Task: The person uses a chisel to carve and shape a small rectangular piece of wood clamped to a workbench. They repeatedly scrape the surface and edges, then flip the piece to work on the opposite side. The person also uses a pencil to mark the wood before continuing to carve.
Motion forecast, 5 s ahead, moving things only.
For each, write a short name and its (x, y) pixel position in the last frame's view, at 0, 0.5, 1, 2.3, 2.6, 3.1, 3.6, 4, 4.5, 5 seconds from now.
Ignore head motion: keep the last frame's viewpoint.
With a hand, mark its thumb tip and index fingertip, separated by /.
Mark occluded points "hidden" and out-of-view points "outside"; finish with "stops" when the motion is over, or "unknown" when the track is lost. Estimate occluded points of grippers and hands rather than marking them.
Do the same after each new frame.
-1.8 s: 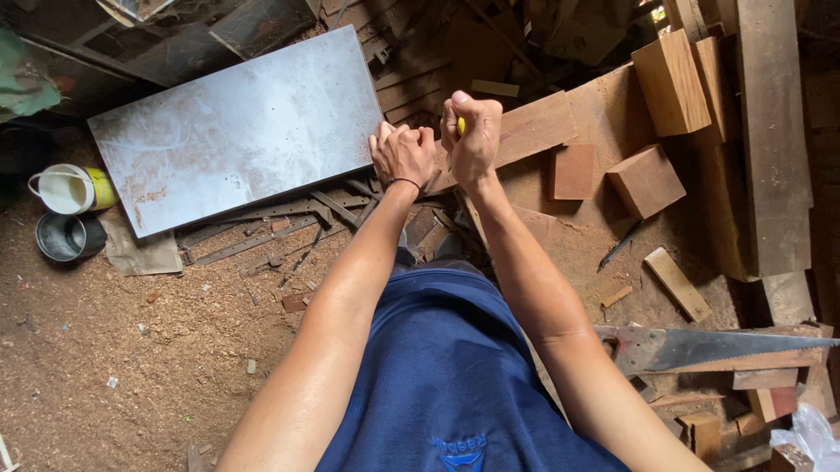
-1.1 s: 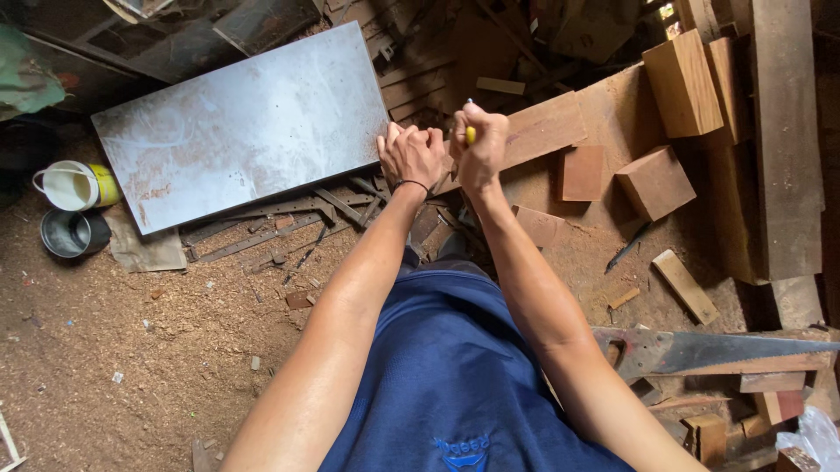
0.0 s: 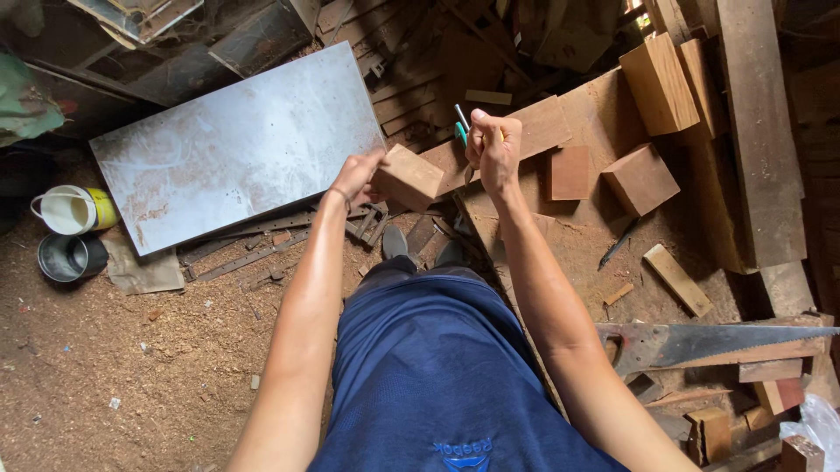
yellow-handled chisel: (475, 155) (470, 149) (464, 138) (451, 148) (446, 145) (446, 145) (458, 147) (456, 147) (461, 141) (460, 140)
left hand: (386, 151)/(389, 164) (406, 201)/(381, 165) (413, 213)/(413, 142) (433, 181)/(417, 152) (434, 181)/(415, 150) (433, 180)/(415, 147) (435, 184)/(415, 151) (434, 186)/(414, 146) (433, 183)/(414, 145) (447, 171)/(417, 151)
right hand: (482, 111)/(486, 153) (471, 106)/(475, 150) (463, 101)/(470, 141) (453, 103)/(456, 141) (458, 97)/(458, 133) (437, 104)/(437, 138) (478, 101)/(478, 140) (473, 115)/(464, 149) (479, 105)/(477, 137) (467, 83)/(459, 126)

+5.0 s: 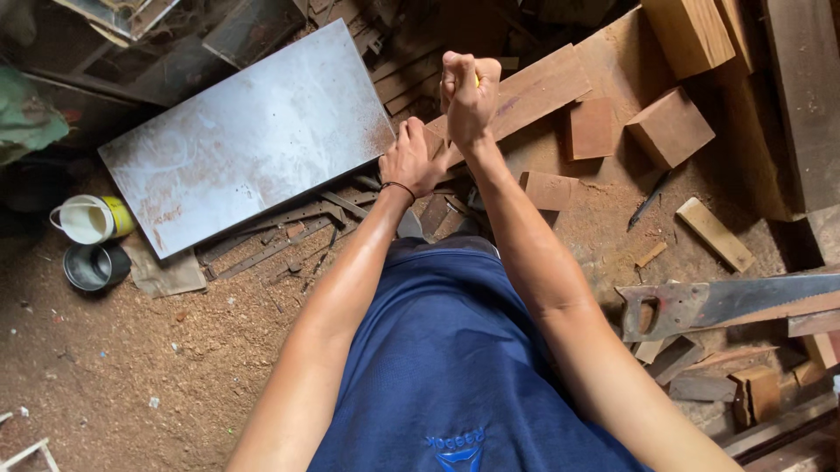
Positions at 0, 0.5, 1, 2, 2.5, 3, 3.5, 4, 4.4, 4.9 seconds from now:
yellow-handled chisel: (459, 111) (462, 123) (469, 116) (459, 108) (505, 142) (504, 126) (476, 121) (473, 123) (485, 129) (489, 127)
left hand: (452, 148)/(419, 131) (426, 118)/(419, 137) (430, 119)/(422, 133) (431, 115)/(428, 128) (443, 195)/(427, 147) (439, 157)/(442, 133) (445, 127)/(432, 145) (450, 127)/(439, 141) (447, 126)/(438, 141) (443, 130)/(435, 146)
right hand: (461, 49)/(457, 97) (472, 80)/(466, 119) (485, 75)/(471, 118) (449, 67)/(445, 108) (513, 115)/(508, 155) (489, 91)/(483, 130) (451, 93)/(450, 119) (451, 95)/(453, 123) (470, 105)/(462, 140) (474, 105)/(466, 137)

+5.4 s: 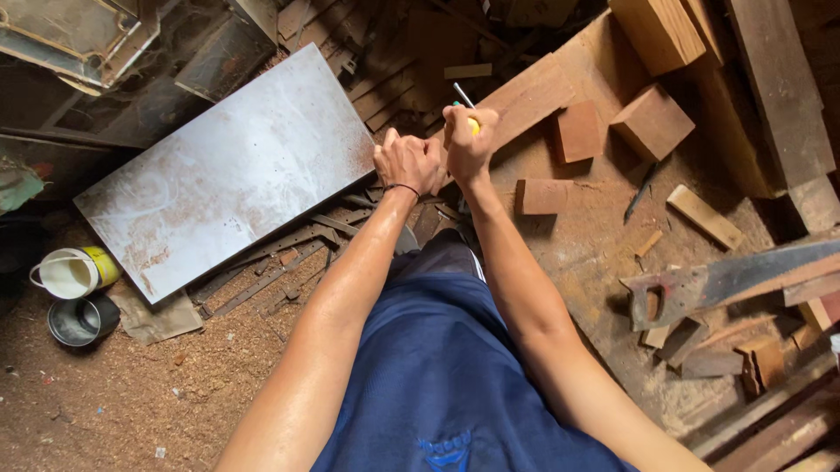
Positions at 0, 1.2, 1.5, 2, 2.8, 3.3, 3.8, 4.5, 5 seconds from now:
yellow-handled chisel: (470, 130) (491, 125) (481, 134) (471, 128) (498, 139) (456, 141) (446, 145) (444, 141) (450, 148)
small rectangular wood block: (423, 165) (423, 165) (423, 165) (420, 160) (411, 163) stops
left hand: (431, 139)/(422, 154) (434, 138)/(428, 149) (434, 138)/(426, 152) (428, 137)/(419, 135) (424, 140)/(403, 131) (409, 125)/(405, 132) stops
right hand: (454, 105)/(452, 138) (474, 102)/(469, 135) (466, 108)/(460, 139) (452, 106)/(452, 138) (488, 111)/(477, 146) (448, 109)/(439, 152) (454, 115)/(444, 154) (453, 111)/(445, 147) (470, 101)/(451, 144)

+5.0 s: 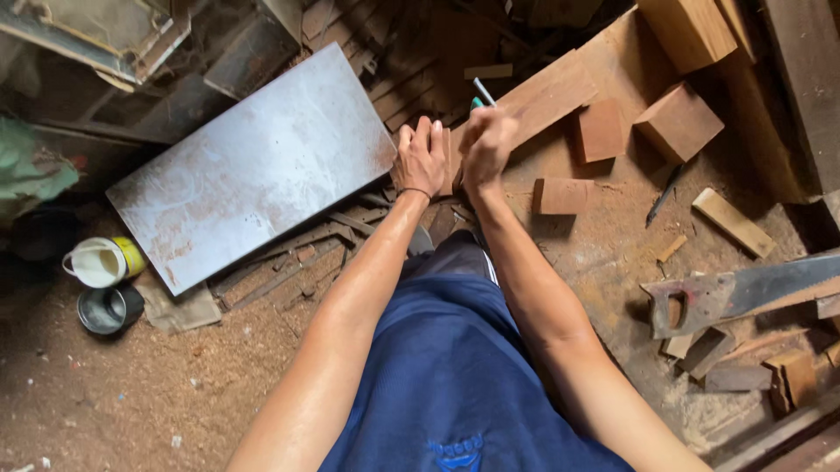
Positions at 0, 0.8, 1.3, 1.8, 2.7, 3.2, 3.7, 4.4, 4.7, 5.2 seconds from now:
yellow-handled chisel: (475, 148) (484, 141) (483, 126) (475, 135) (467, 135) (481, 129) (482, 123) (515, 114) (514, 118) (484, 121)
left hand: (438, 126)/(432, 131) (432, 123)/(427, 130) (429, 125)/(424, 129) (428, 126)/(422, 133) (427, 123)/(426, 127) (429, 123)/(429, 125) (430, 126)/(429, 129) (436, 129)/(414, 120) (437, 189)/(403, 133) (433, 133)/(422, 137)
right hand: (497, 101)/(476, 144) (516, 96)/(499, 131) (514, 80)/(488, 120) (496, 87)/(475, 126) (481, 90)/(464, 131) (516, 86)/(499, 125) (525, 82)/(501, 116) (550, 72)/(530, 109) (557, 74)/(530, 113) (503, 94)/(486, 129)

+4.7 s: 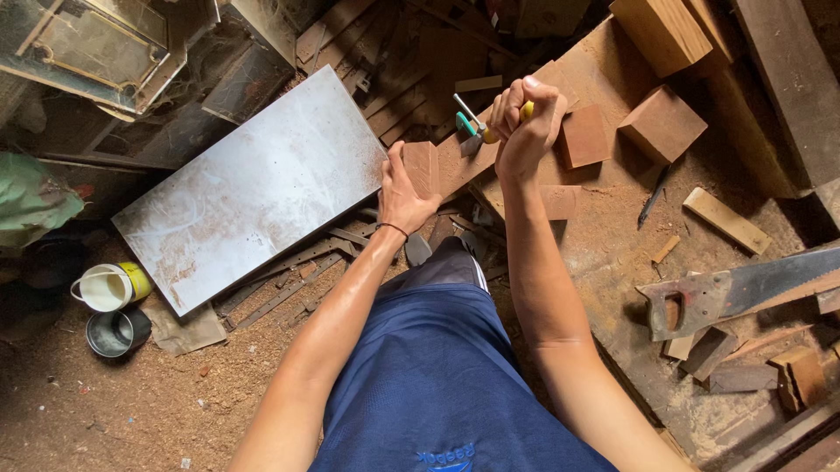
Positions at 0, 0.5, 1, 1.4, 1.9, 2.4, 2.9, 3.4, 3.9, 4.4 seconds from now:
yellow-handled chisel: (504, 126) (476, 130) (455, 124) (451, 112) (444, 96) (437, 92) (449, 92) (441, 107) (461, 100) (469, 111)
left hand: (436, 198)/(400, 145) (429, 144)/(420, 148) (420, 137)/(423, 148) (432, 146)/(427, 150) (435, 144)/(428, 146) (430, 141)/(427, 145) (430, 142)/(426, 141) (436, 148)/(429, 148) (430, 141)/(427, 146) (431, 148)/(427, 152)
right hand: (543, 81)/(520, 120) (493, 104)/(479, 138) (480, 100)/(458, 129) (473, 83)/(456, 120) (455, 62)/(448, 106) (449, 48)/(441, 99) (465, 46)/(455, 89) (456, 67)/(443, 111) (489, 63)/(464, 85) (490, 77)/(472, 115)

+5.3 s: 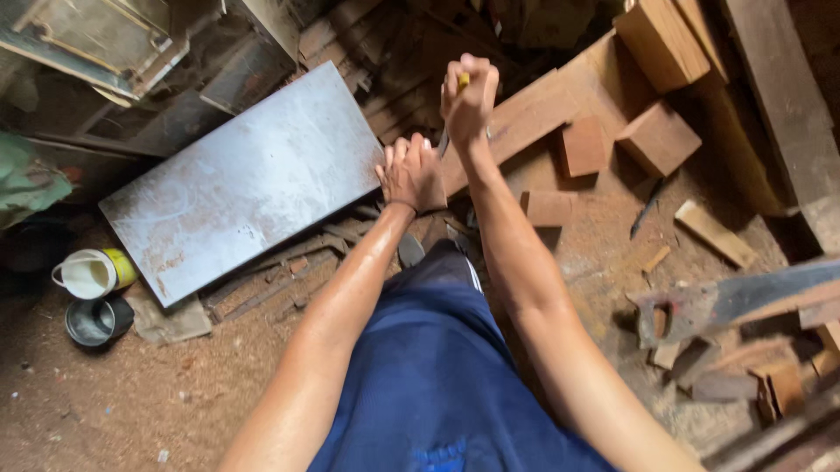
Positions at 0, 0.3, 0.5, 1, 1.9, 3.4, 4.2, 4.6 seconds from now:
yellow-handled chisel: (457, 100) (444, 112) (460, 82) (468, 77) (467, 88) (447, 104) (491, 100) (498, 110)
left hand: (429, 146)/(424, 148) (429, 146)/(422, 148) (424, 144)/(421, 151) (428, 147)/(421, 149) (429, 148)/(424, 149) (422, 152)/(415, 155) (449, 182)/(415, 148) (445, 168)/(426, 136)
right hand: (473, 52)/(468, 95) (457, 68)/(445, 108) (489, 36)/(469, 79) (494, 31)/(480, 76) (491, 38)/(483, 86) (445, 73)/(449, 104) (472, 62)/(473, 99) (486, 71)/(486, 113)

